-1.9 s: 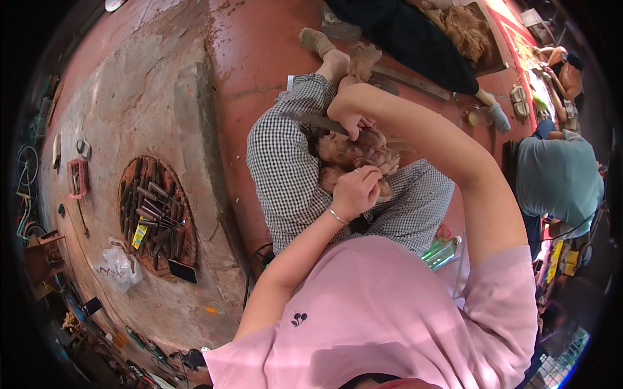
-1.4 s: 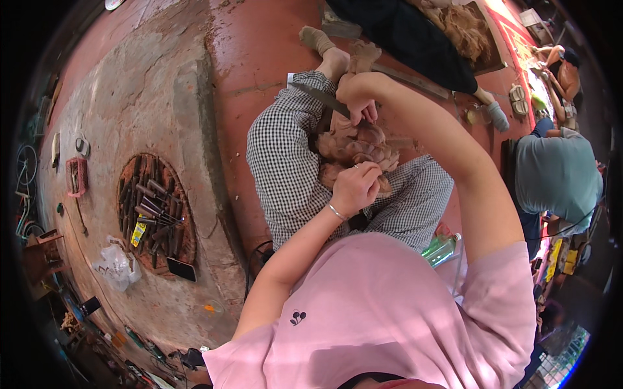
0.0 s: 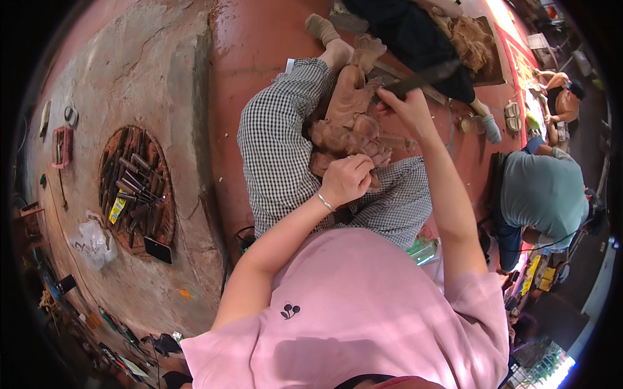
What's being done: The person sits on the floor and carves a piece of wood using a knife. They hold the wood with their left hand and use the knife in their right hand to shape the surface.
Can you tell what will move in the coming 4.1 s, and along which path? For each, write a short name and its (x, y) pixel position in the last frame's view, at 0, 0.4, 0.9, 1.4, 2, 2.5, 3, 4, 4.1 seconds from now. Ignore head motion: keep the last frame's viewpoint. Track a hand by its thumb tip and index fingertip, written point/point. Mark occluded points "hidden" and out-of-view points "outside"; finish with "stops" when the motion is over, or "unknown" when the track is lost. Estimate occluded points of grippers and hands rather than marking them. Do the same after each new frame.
flat steel carving knife: (419, 80) (411, 129) (411, 134) (416, 128) (429, 151) (412, 152) (412, 133) (386, 79) (390, 80)
left hand: (366, 172)/(369, 167) (364, 170)/(368, 166) (364, 170)/(367, 166) (365, 170)/(369, 166) (365, 160)/(368, 134) (373, 168)/(379, 162) stops
right hand: (377, 91)/(379, 92) (375, 125)/(379, 122) (375, 128)/(378, 123) (382, 124)/(383, 128) (399, 137)/(398, 141) (385, 137)/(382, 135) (379, 125)/(380, 130) (370, 118)/(366, 112) (373, 117)/(368, 111)

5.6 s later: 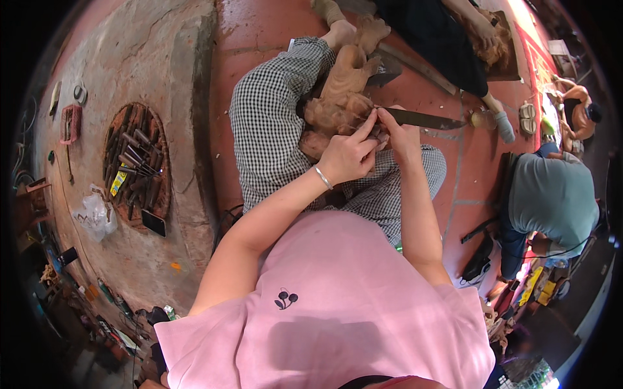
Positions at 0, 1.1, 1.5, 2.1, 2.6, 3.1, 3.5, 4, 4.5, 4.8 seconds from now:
flat steel carving knife: (419, 119) (417, 114) (416, 123) (421, 113) (413, 110) (421, 121) (428, 161) (412, 141) (402, 127) (403, 126)
carved wooden statue: (343, 99) (343, 98) (342, 98) (341, 98) (339, 97) (344, 98) (356, 95) (364, 96) (355, 93) (355, 93)
left hand: (370, 151)/(375, 144) (375, 152)/(380, 145) (369, 151)/(372, 144) (373, 150)/(373, 146) (370, 149)/(374, 139) (370, 151)/(375, 143) (355, 134)/(361, 109) (359, 154)/(370, 149) (363, 153)/(370, 144) (364, 151)/(370, 144)
right hand: (381, 109)/(378, 113) (389, 106)/(384, 105) (378, 108)/(378, 111) (378, 107)/(376, 110) (371, 105)/(374, 108) (389, 111)/(385, 116) (411, 139)/(404, 143) (391, 126)/(389, 123) (373, 117)/(369, 114) (371, 116)/(367, 114)

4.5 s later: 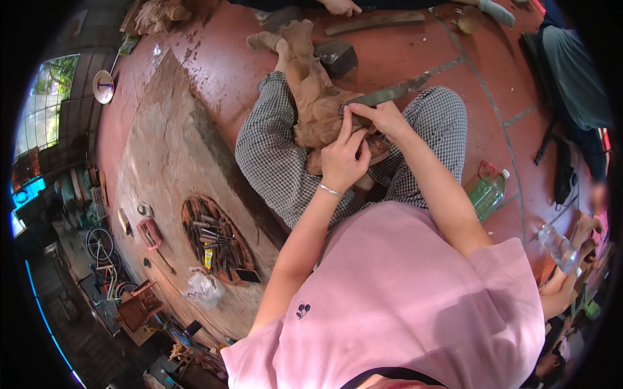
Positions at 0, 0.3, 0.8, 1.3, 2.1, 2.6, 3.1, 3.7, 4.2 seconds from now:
flat steel carving knife: (386, 94) (385, 93) (387, 86) (383, 85) (379, 82) (380, 79) (379, 77) (377, 75) (390, 83)
right hand: (352, 106)/(350, 104) (348, 107)/(348, 106) (354, 95)/(352, 99) (353, 94)/(350, 97) (351, 97)/(352, 102) (354, 94)/(350, 97) (354, 96)/(353, 99) (353, 97)/(354, 99) (360, 92)/(357, 95)

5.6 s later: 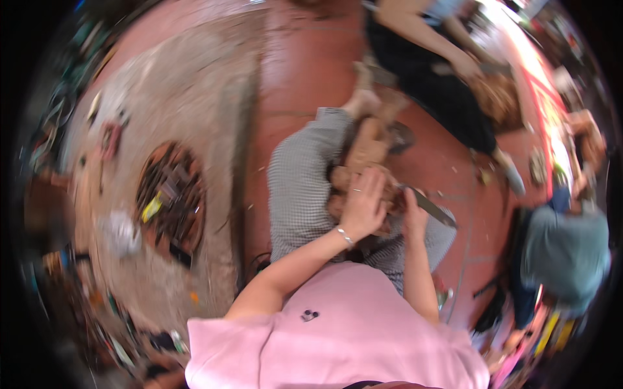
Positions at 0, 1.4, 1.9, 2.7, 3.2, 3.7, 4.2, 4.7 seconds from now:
flat steel carving knife: (428, 206) (416, 204) (408, 192) (399, 208) (396, 198) (394, 206) (395, 216) (421, 203)
left hand: (381, 203)/(380, 173) (385, 208)/(387, 178) (383, 205)/(381, 176) (377, 203)/(376, 177) (374, 201)/(375, 176) (376, 199)/(377, 178) (376, 203)/(378, 181) (382, 210)/(390, 182)
right hand: (408, 190)/(405, 189) (393, 185)/(398, 183) (383, 177)/(389, 176) (380, 189)/(386, 188) (378, 181)/(385, 180) (376, 187)/(384, 187) (379, 192)/(385, 193) (399, 185)/(402, 185)

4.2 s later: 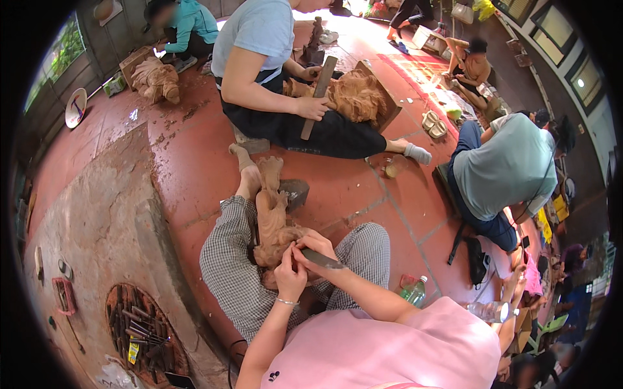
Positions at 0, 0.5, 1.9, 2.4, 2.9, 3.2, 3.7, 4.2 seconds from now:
flat steel carving knife: (320, 259) (334, 236) (331, 239) (331, 245) (334, 246) (333, 241) (335, 242) (357, 238)
left hand: (300, 258)/(290, 240) (308, 260)/(299, 236) (305, 256)/(300, 237) (305, 256)/(300, 238) (307, 257)/(302, 238) (308, 258)/(303, 238) (308, 256)/(303, 234) (306, 255)/(290, 230)
right hand: (295, 249)/(300, 247) (307, 234)/(309, 232) (303, 238)/(305, 235) (306, 243)/(306, 239) (309, 243)/(309, 240) (309, 238)/(308, 236) (312, 240)/(312, 237) (336, 230)/(335, 232)

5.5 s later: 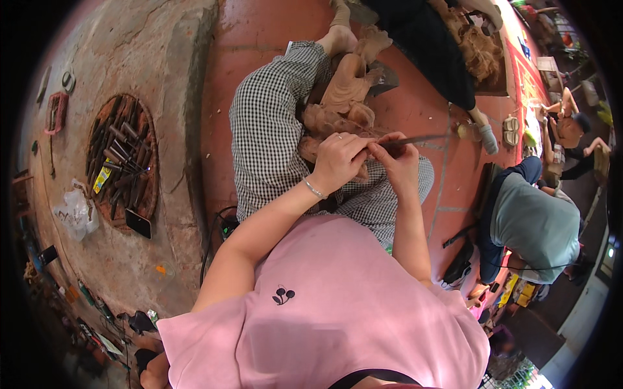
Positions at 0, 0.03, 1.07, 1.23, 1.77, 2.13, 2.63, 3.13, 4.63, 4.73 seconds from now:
flat steel carving knife: (409, 140) (413, 135) (394, 140) (394, 137) (395, 136) (401, 134) (395, 121) (411, 119) (390, 141) (383, 137)
left hand: (363, 151)/(370, 141) (365, 152)/(370, 142) (368, 152)/(366, 114) (365, 153)/(364, 113) (366, 160)/(363, 113) (368, 161)/(369, 114) (368, 161)/(365, 111) (372, 153)/(372, 106) (364, 150)/(370, 111) (360, 148)/(366, 111)
right hand: (374, 142)/(377, 139) (377, 141)/(379, 137) (373, 118)/(378, 113) (371, 115)/(377, 112) (373, 112)/(376, 110) (376, 112)/(377, 113) (375, 107)/(375, 109) (381, 107)/(381, 109) (369, 120)/(369, 118) (367, 119)/(368, 116)

